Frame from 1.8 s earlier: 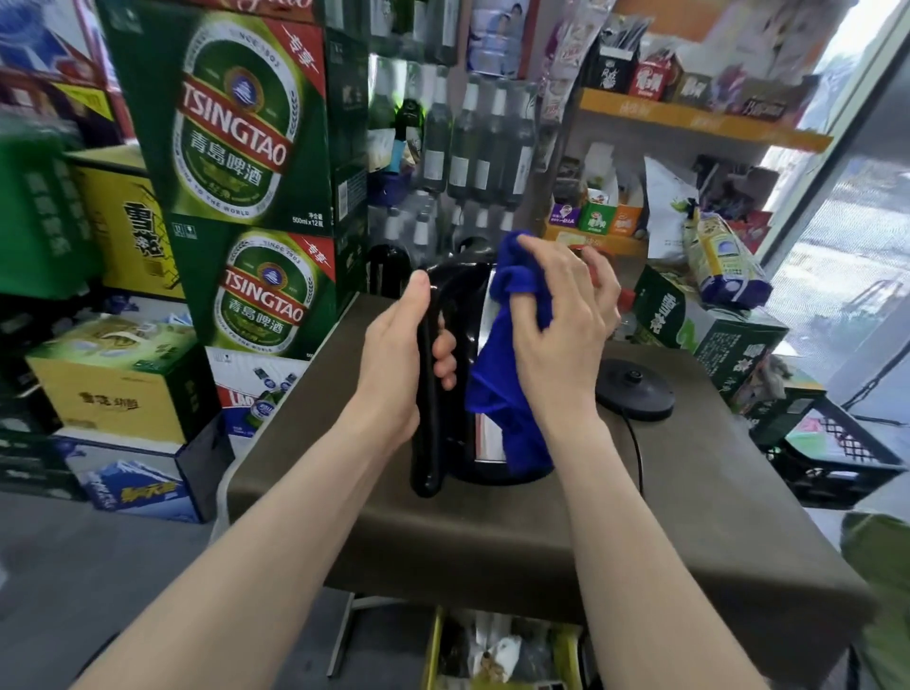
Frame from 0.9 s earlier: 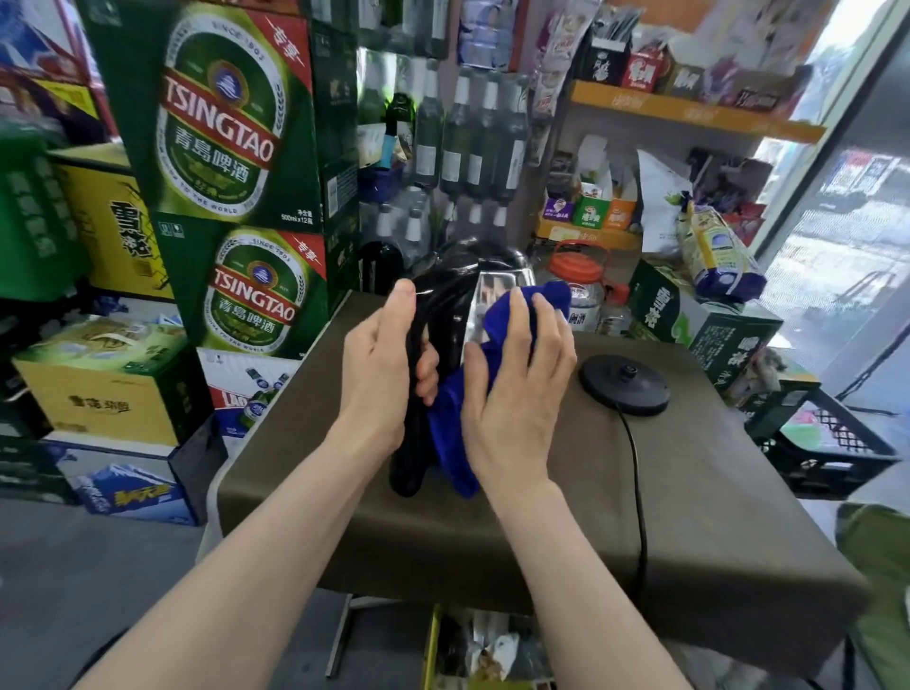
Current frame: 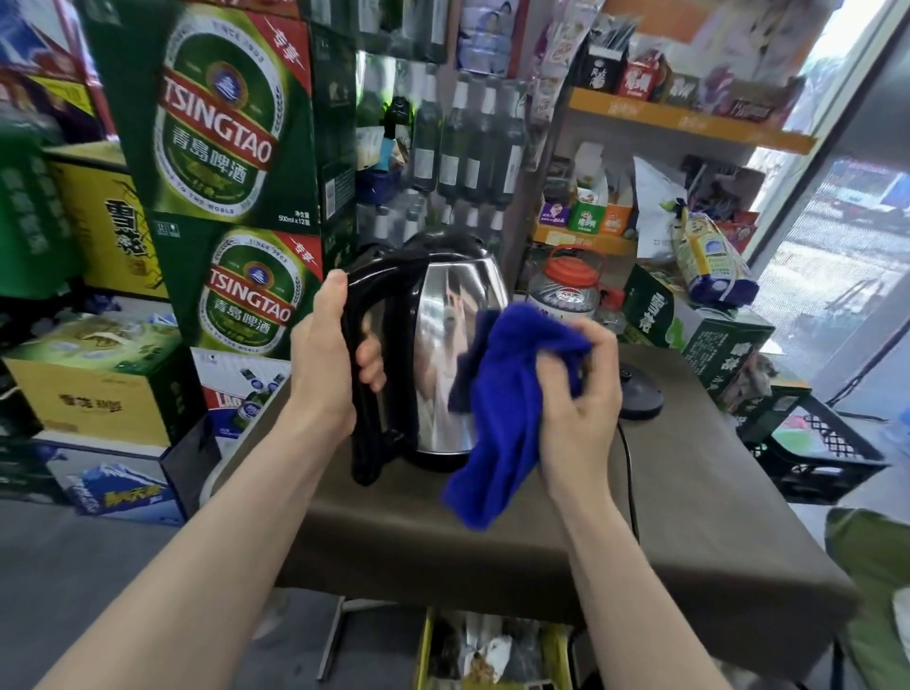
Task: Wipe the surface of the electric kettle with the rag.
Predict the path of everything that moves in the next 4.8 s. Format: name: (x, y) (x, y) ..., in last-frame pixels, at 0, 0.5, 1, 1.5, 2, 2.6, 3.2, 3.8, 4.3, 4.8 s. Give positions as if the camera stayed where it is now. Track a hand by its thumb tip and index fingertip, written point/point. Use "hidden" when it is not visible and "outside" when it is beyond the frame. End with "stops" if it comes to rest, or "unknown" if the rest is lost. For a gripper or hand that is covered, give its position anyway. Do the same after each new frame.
stainless steel electric kettle: (444, 353) (470, 367) (484, 355) (479, 319) (498, 346) (482, 388) (463, 393) (464, 407) (466, 401) (415, 381)
blue rag: (512, 398) (514, 403) (515, 386) (500, 376) (572, 454) (528, 444) (524, 439) (513, 424) (520, 420) (440, 453)
left hand: (339, 271)/(366, 330) (377, 282)/(395, 348) (391, 274)/(413, 340) (365, 256)/(398, 309) (354, 237)/(384, 316) (402, 329)/(410, 388) (406, 333)/(427, 296) (497, 385)/(470, 293) (489, 385)/(472, 288) (416, 374)/(434, 281)
right hand: (539, 351)/(544, 328) (549, 320)/(552, 298) (546, 327)/(546, 293) (456, 408)/(468, 366) (577, 358)/(548, 365) (555, 381)/(546, 365) (542, 375)/(534, 362) (549, 370)/(532, 351) (549, 358)/(535, 339) (468, 412)/(470, 375)

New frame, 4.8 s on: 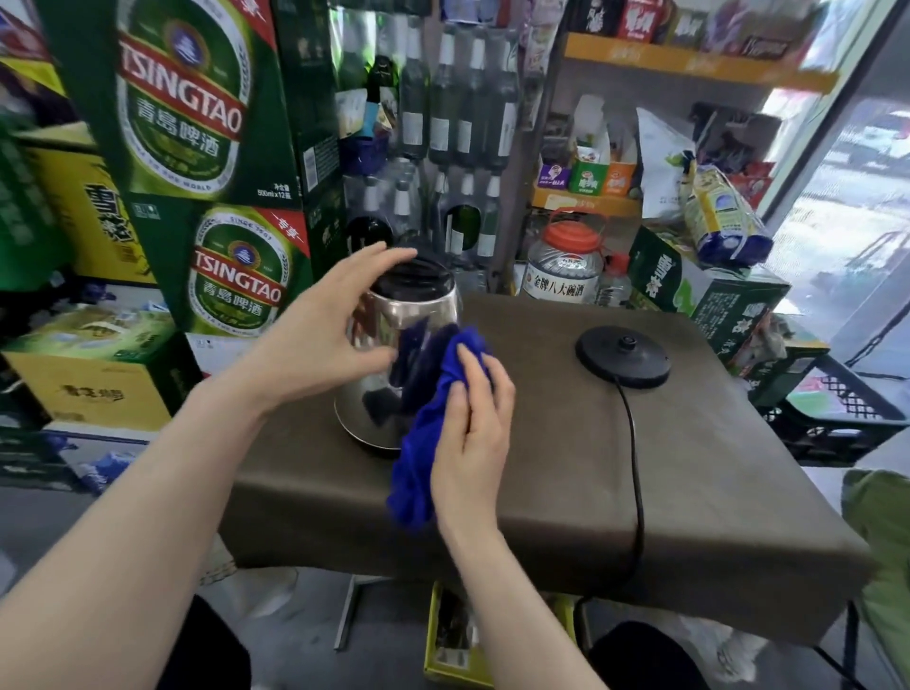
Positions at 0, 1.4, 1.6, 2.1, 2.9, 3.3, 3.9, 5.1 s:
stainless steel electric kettle: (398, 356) (375, 356) (378, 355) (360, 357) (348, 359) (350, 359) (362, 351) (369, 352)
blue rag: (429, 430) (419, 342) (429, 425) (411, 325) (393, 310) (411, 355) (430, 433) (484, 458)
left hand: (399, 348)/(412, 246) (381, 330)/(350, 261) (364, 328)/(348, 264) (376, 327)/(340, 252) (369, 326)/(336, 256) (366, 328)/(334, 257) (367, 327)/(340, 254) (358, 363)/(313, 302)
right hand: (456, 386)/(458, 346) (439, 284)/(435, 254) (457, 365)/(447, 357) (379, 236)/(372, 230) (390, 308)/(386, 289) (407, 305)/(402, 300) (453, 365)/(445, 351) (477, 341)/(493, 313)

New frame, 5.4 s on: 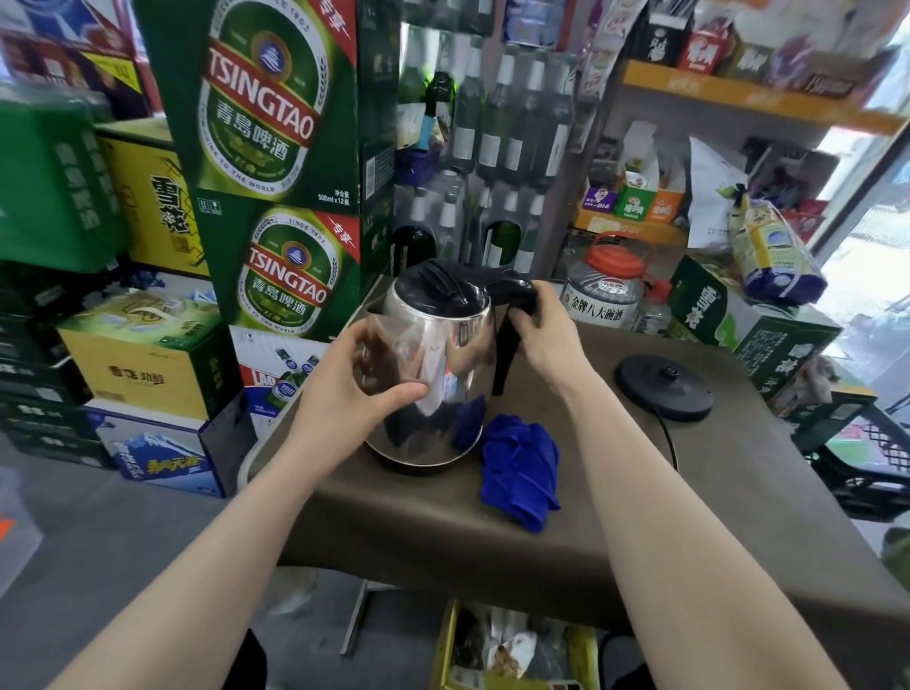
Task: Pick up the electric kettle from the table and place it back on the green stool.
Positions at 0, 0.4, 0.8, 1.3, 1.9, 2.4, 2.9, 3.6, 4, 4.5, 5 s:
stainless steel electric kettle: (432, 367) (562, 306) (700, 313) (702, 323) (701, 325) (701, 328) (714, 335) (735, 336) (741, 303) (884, 59) outside
black kettle power base with cord: (664, 387) (664, 387) (664, 387) (664, 387) (664, 387) (664, 387) (664, 387) (704, 413) (710, 384) (783, 193) outside
left hand: (427, 391)/(388, 331) (531, 305)/(514, 238) (660, 309)/(644, 258) (665, 322)/(653, 280) (666, 344)/(654, 294) (659, 362)/(642, 309) (642, 378)/(623, 324) (702, 405)/(668, 344) (689, 382)/(676, 331) (765, 194)/(733, 130) outside
right hand: (516, 314)/(516, 289) (687, 283)/(699, 264) (823, 303)/(843, 292) (800, 316)/(818, 312) (788, 351)/(817, 339) (742, 383)/(786, 370) (754, 471)/(742, 464) (714, 416)/(741, 374) (720, 392)/(745, 362) (794, 226)/(875, 202) outside

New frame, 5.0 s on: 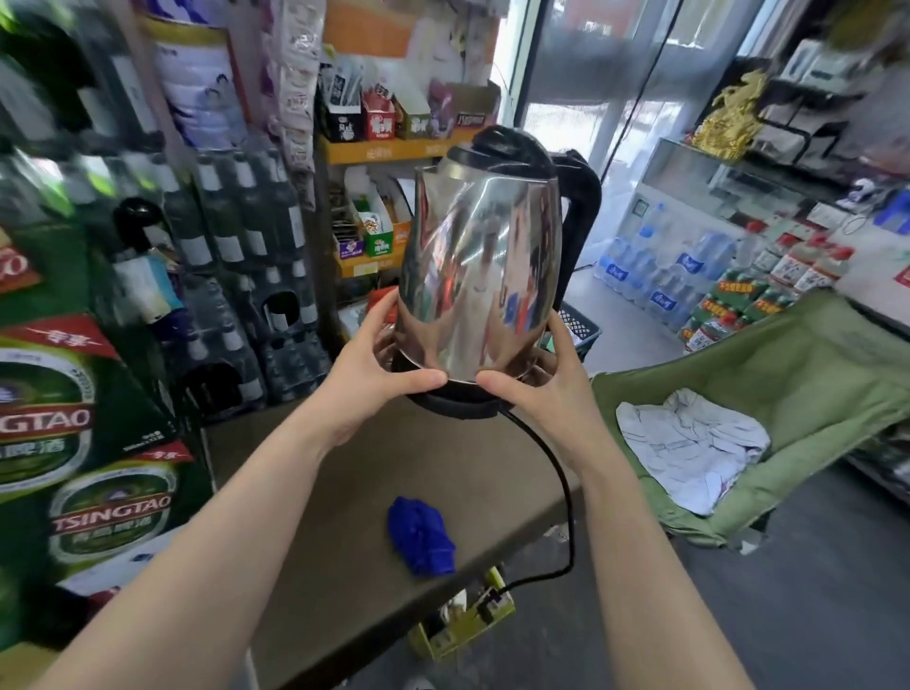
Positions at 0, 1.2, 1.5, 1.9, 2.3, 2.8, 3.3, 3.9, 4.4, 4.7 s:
black kettle power base with cord: (459, 403) outside hidden hidden hidden hidden hidden hidden hidden hidden

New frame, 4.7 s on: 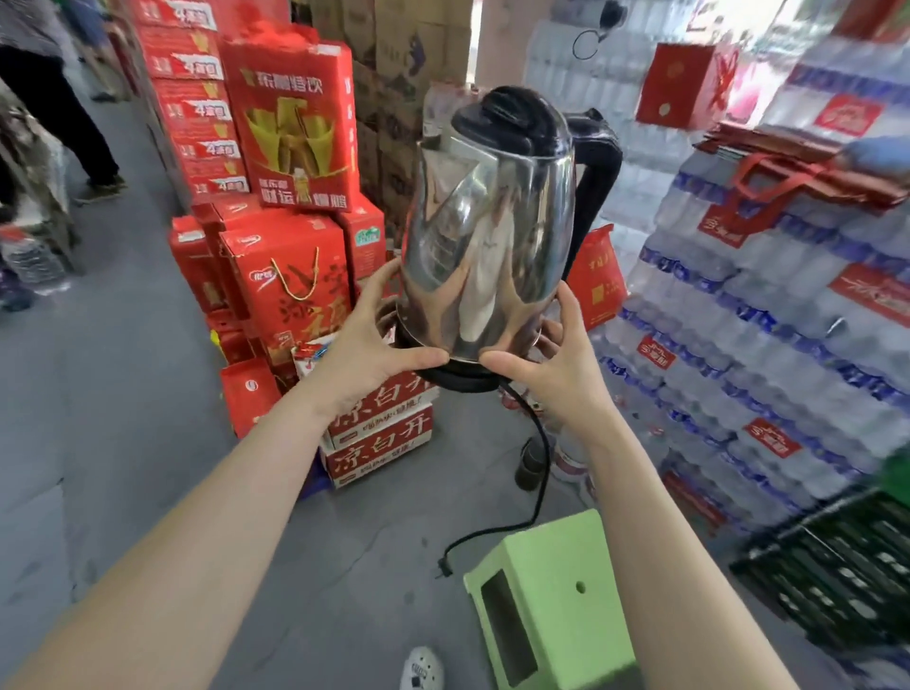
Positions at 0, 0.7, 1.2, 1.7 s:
stainless steel electric kettle: (488, 235) (565, 258) (579, 437) (588, 556)
black kettle power base with cord: (465, 378) (485, 322) (494, 455) (525, 567)
left hand: (446, 359)/(409, 261) (485, 305)/(520, 244) (496, 446)/(555, 406) (526, 556)/(575, 534)
right hand: (479, 356)/(545, 275) (495, 315)/(590, 310) (502, 462)/(583, 476) (529, 562)/(598, 602)

